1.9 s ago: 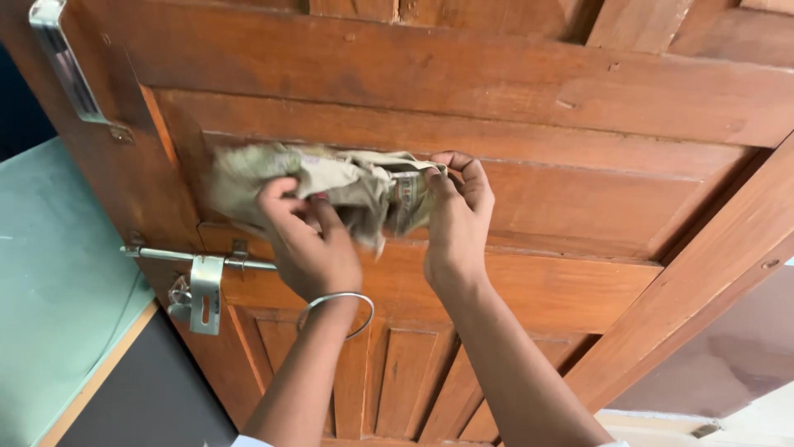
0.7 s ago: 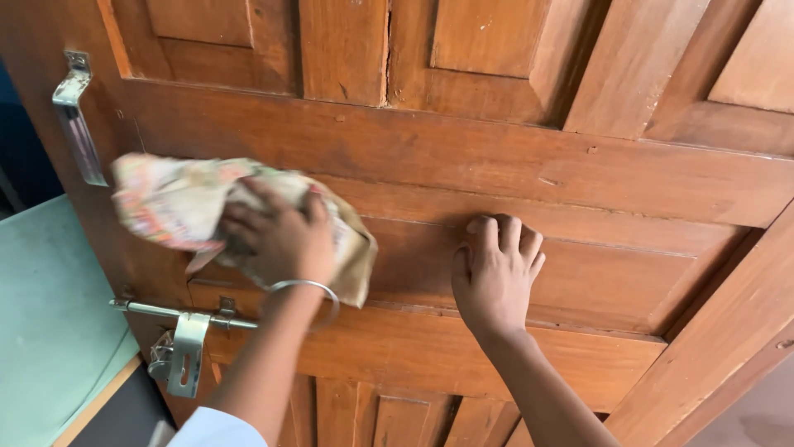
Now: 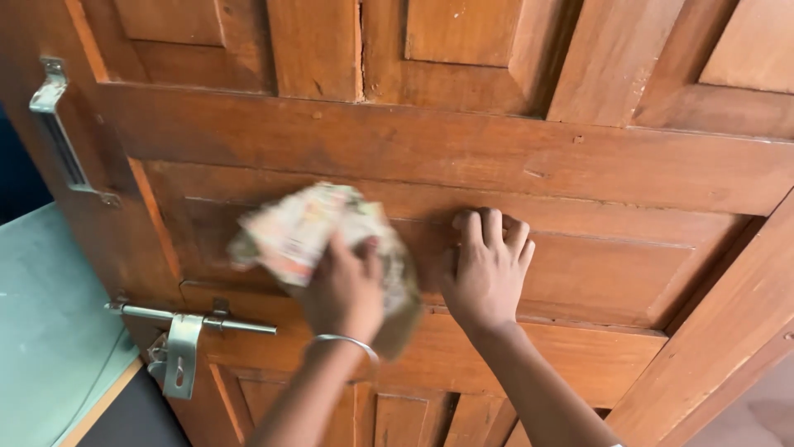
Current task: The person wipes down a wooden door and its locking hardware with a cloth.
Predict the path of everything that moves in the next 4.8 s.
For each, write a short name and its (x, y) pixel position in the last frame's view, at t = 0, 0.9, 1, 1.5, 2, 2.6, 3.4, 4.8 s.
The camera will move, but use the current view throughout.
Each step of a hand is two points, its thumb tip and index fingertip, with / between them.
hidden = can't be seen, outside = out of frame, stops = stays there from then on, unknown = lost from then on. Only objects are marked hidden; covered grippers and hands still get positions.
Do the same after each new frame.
beige floral-print cloth: (333, 258) (318, 261) (274, 247) (254, 240) (307, 239) (258, 229) (222, 196) outside
left hand: (372, 244)/(328, 215) (379, 252)/(340, 223) (325, 226)/(279, 205) (296, 198)/(236, 197) (354, 196)/(299, 176) (305, 193)/(245, 176) (272, 183)/(235, 155) outside
right hand: (457, 253)/(463, 226) (450, 255)/(460, 227) (453, 256)/(459, 229) (448, 255)/(458, 227) (458, 251)/(466, 224) (455, 255)/(464, 228) (474, 262)/(493, 227) outside

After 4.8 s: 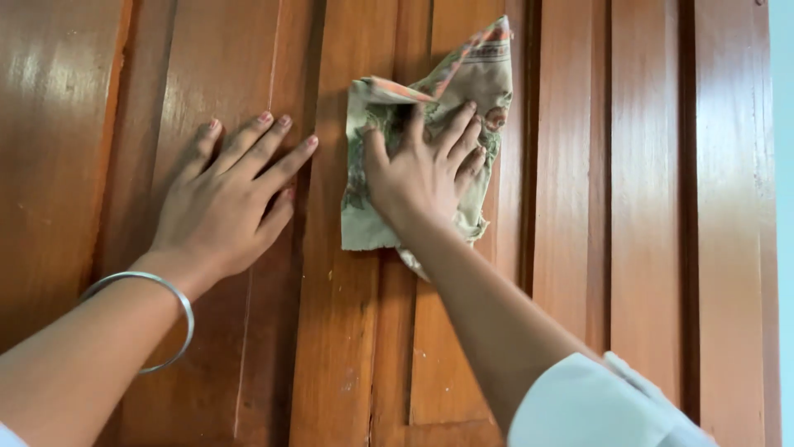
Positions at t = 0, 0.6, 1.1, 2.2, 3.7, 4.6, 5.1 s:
beige floral-print cloth: (424, 151) (390, 228) (386, 211) (377, 205) (626, 295) (598, 258) (567, 261)
left hand: (294, 188)/(309, 134) (283, 184)/(273, 131) (296, 198)/(303, 130) (296, 180)/(285, 141) (514, 230)/(497, 168) (498, 230)/(499, 179) (464, 203)/(481, 176)
right hand: (375, 122)/(434, 90) (349, 258)/(339, 214) (329, 265)/(302, 211) (322, 196)/(334, 156) (581, 300)/(581, 235) (561, 283)/(535, 220) (532, 280)/(528, 201)

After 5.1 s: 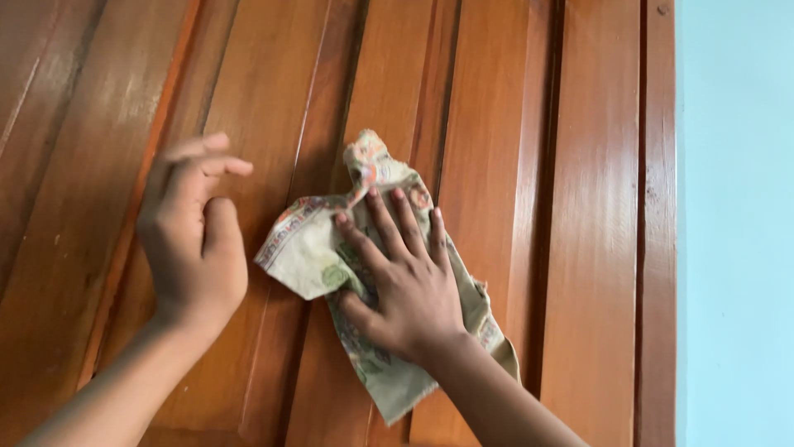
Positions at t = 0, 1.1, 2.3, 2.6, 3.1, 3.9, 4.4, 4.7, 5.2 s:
beige floral-print cloth: (385, 279) (353, 299) (354, 223) (347, 345) (340, 271) (325, 337) (329, 391) outside (332, 227)
left hand: (234, 204)/(261, 179) (405, 269)/(401, 207) (418, 222)/(400, 142) (404, 341)/(405, 269) (406, 280)/(414, 204) (395, 337)/(403, 255) (389, 368)/(392, 293) (372, 418)/(371, 340) (384, 212)/(392, 143)
right hand: (348, 297)/(341, 212) (464, 266)/(507, 207) (427, 274)/(505, 220) (429, 275)/(503, 225) (431, 275)/(502, 234) (421, 294)/(490, 239) (417, 311)/(486, 247) (408, 306)/(475, 242) (443, 323)/(462, 243)

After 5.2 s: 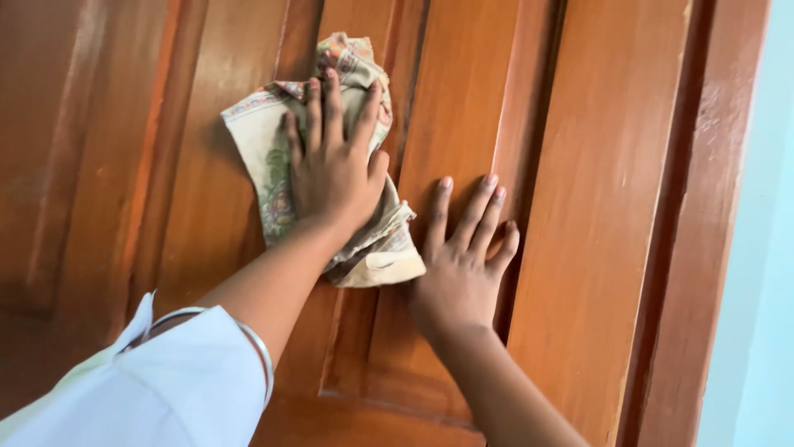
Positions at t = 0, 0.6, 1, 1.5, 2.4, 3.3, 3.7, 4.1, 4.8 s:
beige floral-print cloth: (326, 168) (319, 295) (314, 282) (320, 238) (340, 204) (304, 331) (322, 230) (327, 267) (309, 333)
left hand: (379, 154)/(377, 81) (367, 276)/(377, 221) (369, 264)/(374, 208) (376, 222)/(377, 169) (393, 165)/(398, 127) (348, 314)/(367, 266) (374, 199)/(397, 158) (375, 227)/(391, 181) (360, 312)/(371, 264)
right hand: (436, 263)/(454, 183) (404, 242)/(460, 187) (411, 243)/(458, 193) (408, 243)/(455, 193) (415, 253)/(456, 198) (409, 259)/(452, 208) stops

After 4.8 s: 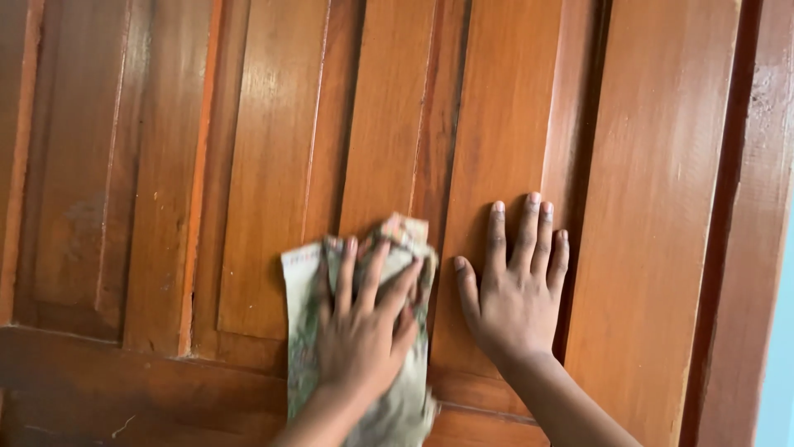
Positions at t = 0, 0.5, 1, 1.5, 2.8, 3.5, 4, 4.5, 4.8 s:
beige floral-print cloth: (360, 338) (363, 311) (373, 274) (370, 269) (348, 359) (351, 267) (334, 311) (315, 377) (316, 323)
left hand: (407, 313)/(416, 265) (408, 273)/(416, 220) (421, 229)/(424, 176) (418, 229)/(428, 176) (406, 353)/(419, 299) (408, 234)/(420, 178) (394, 284)/(407, 234) (378, 343)/(391, 286) (379, 290)/(393, 236)
right hand: (462, 258)/(503, 205) (456, 259)/(499, 205) (461, 262)/(503, 207) (461, 260)/(502, 206) (462, 299)/(488, 240) (458, 298)/(484, 239) (453, 298)/(480, 238) (442, 297)/(472, 236) (444, 301)/(471, 237)

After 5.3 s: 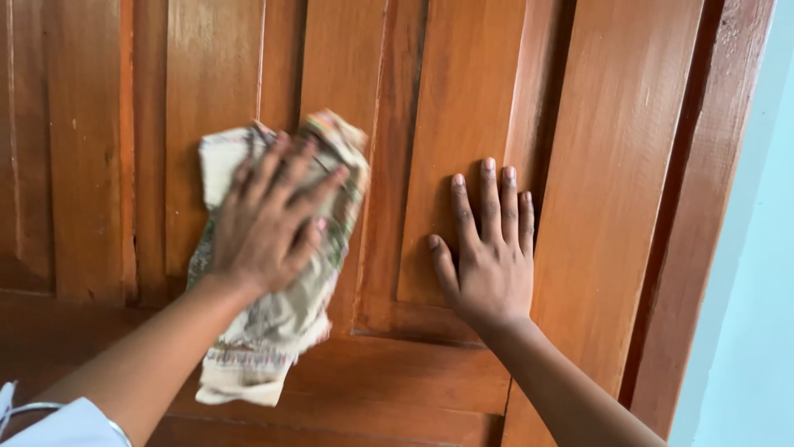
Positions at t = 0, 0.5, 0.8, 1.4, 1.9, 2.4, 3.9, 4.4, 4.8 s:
beige floral-print cloth: (275, 258) (267, 314) (291, 277) (369, 296) (464, 292) (466, 271) (543, 256) (566, 224) (562, 271)
left hand: (321, 226)/(338, 172) (320, 279)/(311, 223) (342, 231)/(327, 176) (421, 259)/(409, 204) (526, 253)/(532, 200) (528, 232)/(536, 177) (576, 212)/(581, 146) (494, 175)/(515, 144) (470, 195)/(475, 139)
right hand: (435, 236)/(459, 175) (438, 237)/(461, 175) (439, 237)/(464, 175) (461, 230)/(465, 177) (562, 234)/(569, 180) (570, 235)/(574, 185) (539, 217)/(596, 167) (532, 205)/(596, 132) (525, 256)/(572, 187)

